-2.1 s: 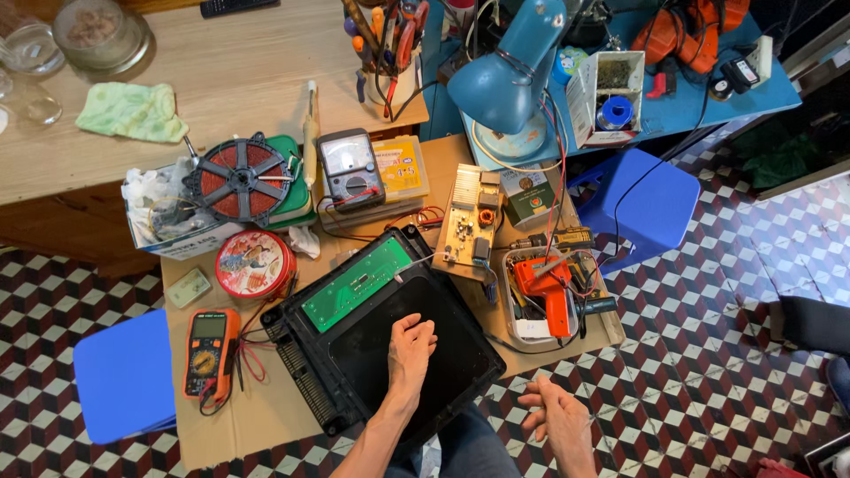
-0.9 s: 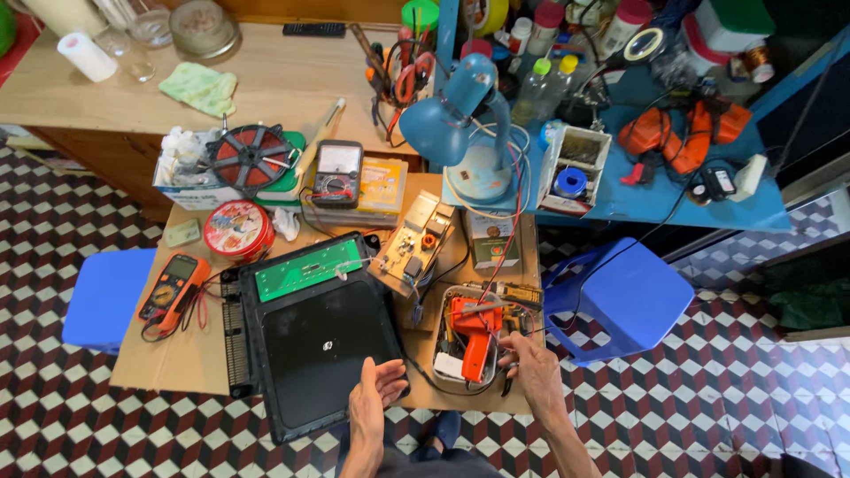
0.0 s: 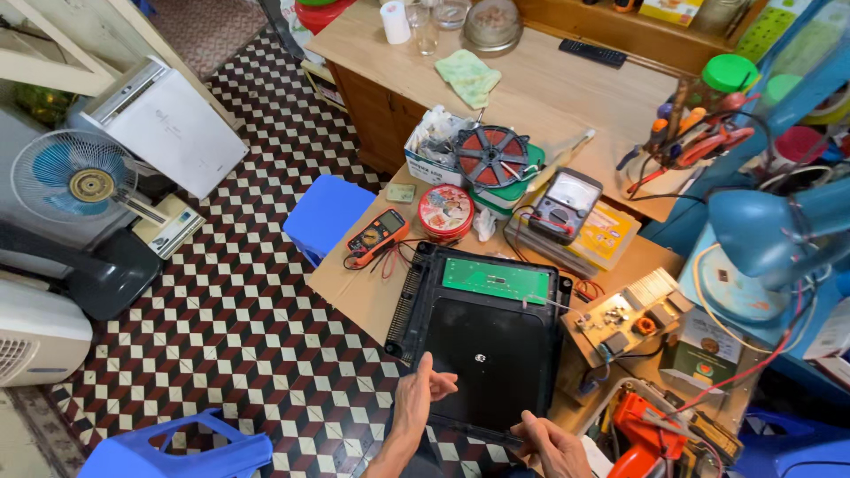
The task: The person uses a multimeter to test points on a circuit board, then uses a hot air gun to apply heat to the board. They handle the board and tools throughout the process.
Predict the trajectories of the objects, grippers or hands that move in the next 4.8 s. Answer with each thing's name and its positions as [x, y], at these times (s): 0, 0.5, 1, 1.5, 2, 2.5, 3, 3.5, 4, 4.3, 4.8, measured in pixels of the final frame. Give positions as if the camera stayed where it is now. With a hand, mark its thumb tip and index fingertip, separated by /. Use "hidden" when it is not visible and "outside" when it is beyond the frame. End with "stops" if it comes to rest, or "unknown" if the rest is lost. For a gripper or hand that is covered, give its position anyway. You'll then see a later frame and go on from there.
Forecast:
orange digital multimeter: [377, 235] [387, 225] [342, 218] [201, 174] [107, 44] [298, 53] [227, 55] [469, 325] [510, 338] [520, 312] [524, 286]
red test probe with lead: [389, 263] [389, 263] [389, 263] [389, 263] [364, 252] outside outside outside [524, 394] [524, 387] [525, 376]
black test probe with lead: [412, 241] [412, 241] [412, 241] [412, 241] [399, 263] outside outside outside hidden hidden hidden
left hand: [422, 351]/[451, 383] [385, 241]/[364, 211] [353, 225]/[339, 217] [177, 181]/[230, 170] [54, 46]/[155, 56] [257, 33]/[313, 49] outside [478, 327]/[490, 316] [495, 301]/[524, 318] [509, 293]/[517, 289] [519, 302]/[511, 284]
right hand: [531, 417]/[521, 433] [511, 414]/[502, 429] [473, 379]/[470, 391] [332, 258]/[363, 218] [307, 234]/[315, 239] [293, 413]/[292, 424] outside outside [522, 408]/[530, 406] [523, 346]/[525, 353] [540, 317]/[529, 328]

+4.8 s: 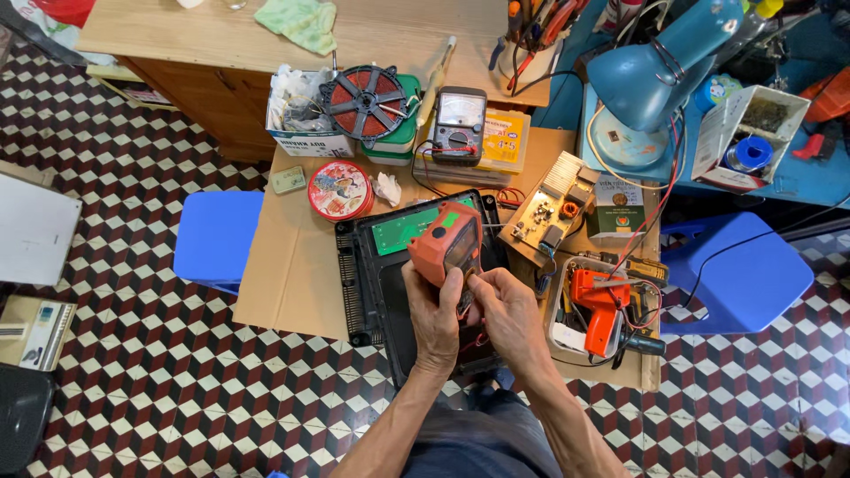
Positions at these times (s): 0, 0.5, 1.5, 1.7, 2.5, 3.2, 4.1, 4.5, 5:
orange digital multimeter: [448, 255] [448, 261] [473, 280] [482, 285] [476, 288] [460, 308] [424, 287] [430, 282] [430, 282]
red test probe with lead: [486, 343] [489, 323] [580, 355] hidden hidden hidden [650, 344] [578, 278] [563, 269]
black test probe with lead: hidden hidden [538, 341] hidden hidden hidden [658, 377] [603, 305] [551, 278]
left hand: [450, 275]/[436, 260] [456, 285]/[436, 266] [444, 257]/[475, 256] [454, 258]/[480, 257] [487, 307]/[482, 298] [451, 309]/[460, 305] [424, 280]/[404, 272] [616, 320]/[620, 370] [577, 285]/[594, 307]
right hand: [474, 277]/[468, 291] [482, 275]/[479, 292] [574, 316]/[554, 321] [522, 304]/[498, 301] [513, 313]/[493, 303] [496, 333]/[478, 326] [686, 345]/[687, 340] [552, 392]/[587, 390] [618, 356]/[609, 353]

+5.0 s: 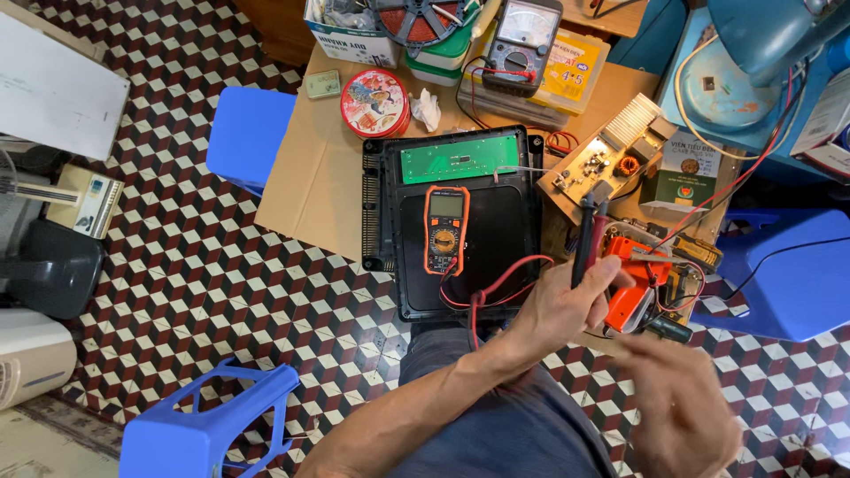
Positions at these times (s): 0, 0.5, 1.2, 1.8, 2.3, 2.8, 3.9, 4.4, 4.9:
red test probe with lead: [596, 242] [563, 260] [509, 281] [512, 291] [525, 290] [527, 288] [519, 291] [535, 288] [746, 378]
black test probe with lead: [583, 244] [551, 247] [498, 270] [501, 282] [513, 280] [515, 276] [511, 277] [528, 274] [561, 192]
left hand: [609, 263]/[623, 290] [535, 330]/[534, 324] [448, 238]/[440, 236] [446, 231]/[438, 240] [448, 230]/[440, 239] [447, 230]/[445, 227] [436, 239]/[442, 233] [512, 276]/[524, 277] [564, 204]/[572, 182]
right hand: [632, 356]/[623, 349] [546, 274]/[529, 276] [492, 284]/[496, 304] [494, 297]/[502, 320] [506, 297]/[513, 317] [508, 294]/[515, 312] [501, 292]/[498, 308] [525, 290]/[513, 281] [736, 395]/[730, 376]

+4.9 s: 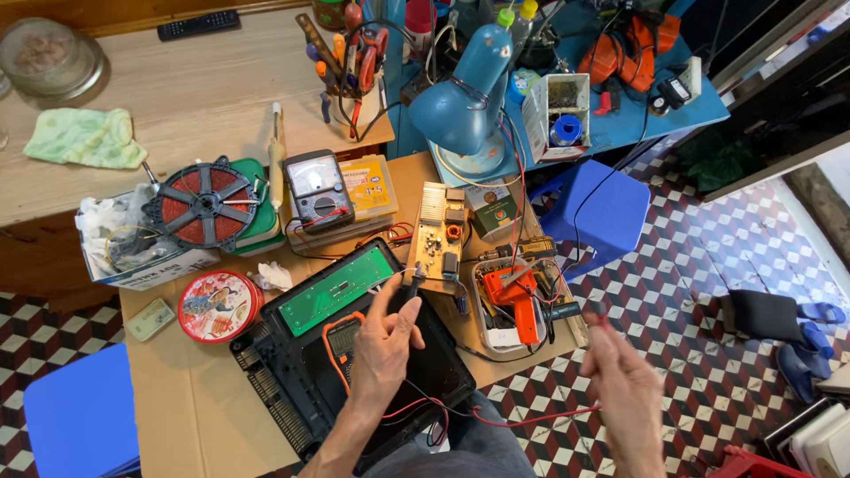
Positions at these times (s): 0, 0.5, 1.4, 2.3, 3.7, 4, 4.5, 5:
red test probe with lead: [594, 323] [630, 240] [544, 251] [488, 261] stops
black test probe with lead: [409, 292] [470, 294] [420, 272] [421, 281] [410, 285] stops
left hand: [416, 301]/[411, 278] [468, 307]/[476, 280] [420, 271]/[419, 268] [418, 277]/[418, 280] [411, 278]/[415, 275] [414, 278]/[418, 275] stops
right hand: [597, 339]/[588, 327] [641, 257]/[625, 230] [555, 250]/[542, 246] [491, 256]/[480, 260] stops

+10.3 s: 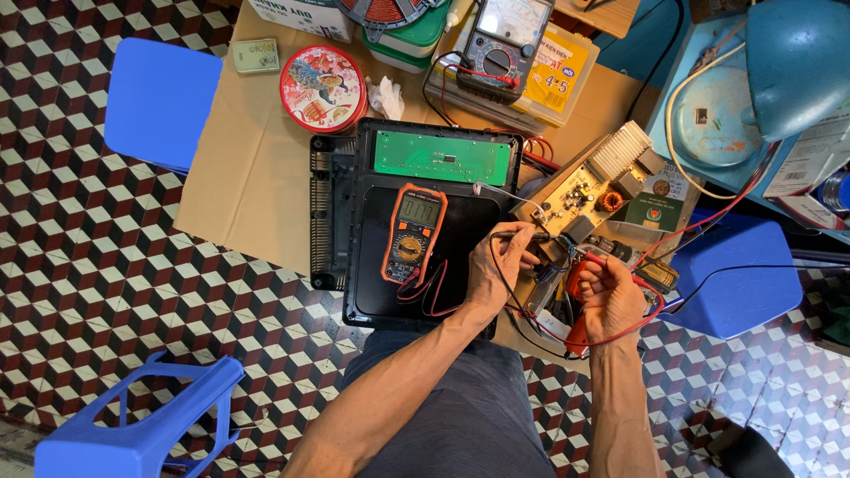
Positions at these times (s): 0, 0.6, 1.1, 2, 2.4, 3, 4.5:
red test probe with lead: [600, 262] [596, 264] [611, 271] [592, 312] [557, 335] [593, 327] [610, 315]
black test probe with lead: [518, 235] [515, 237] [521, 239] [540, 278] [516, 290] [572, 306] [592, 297]
left hand: [528, 231]/[532, 230] [526, 233]/[529, 230] [530, 235]/[531, 234] [551, 312]/[568, 287] [522, 340]/[544, 306] [402, 264]/[398, 249] [410, 260]/[398, 258]
right hand: [614, 259]/[602, 258] [611, 260]/[598, 260] [612, 264]/[598, 262] [595, 319]/[581, 303] [547, 340]/[544, 320] [580, 320]/[586, 305] [598, 318]/[601, 306]

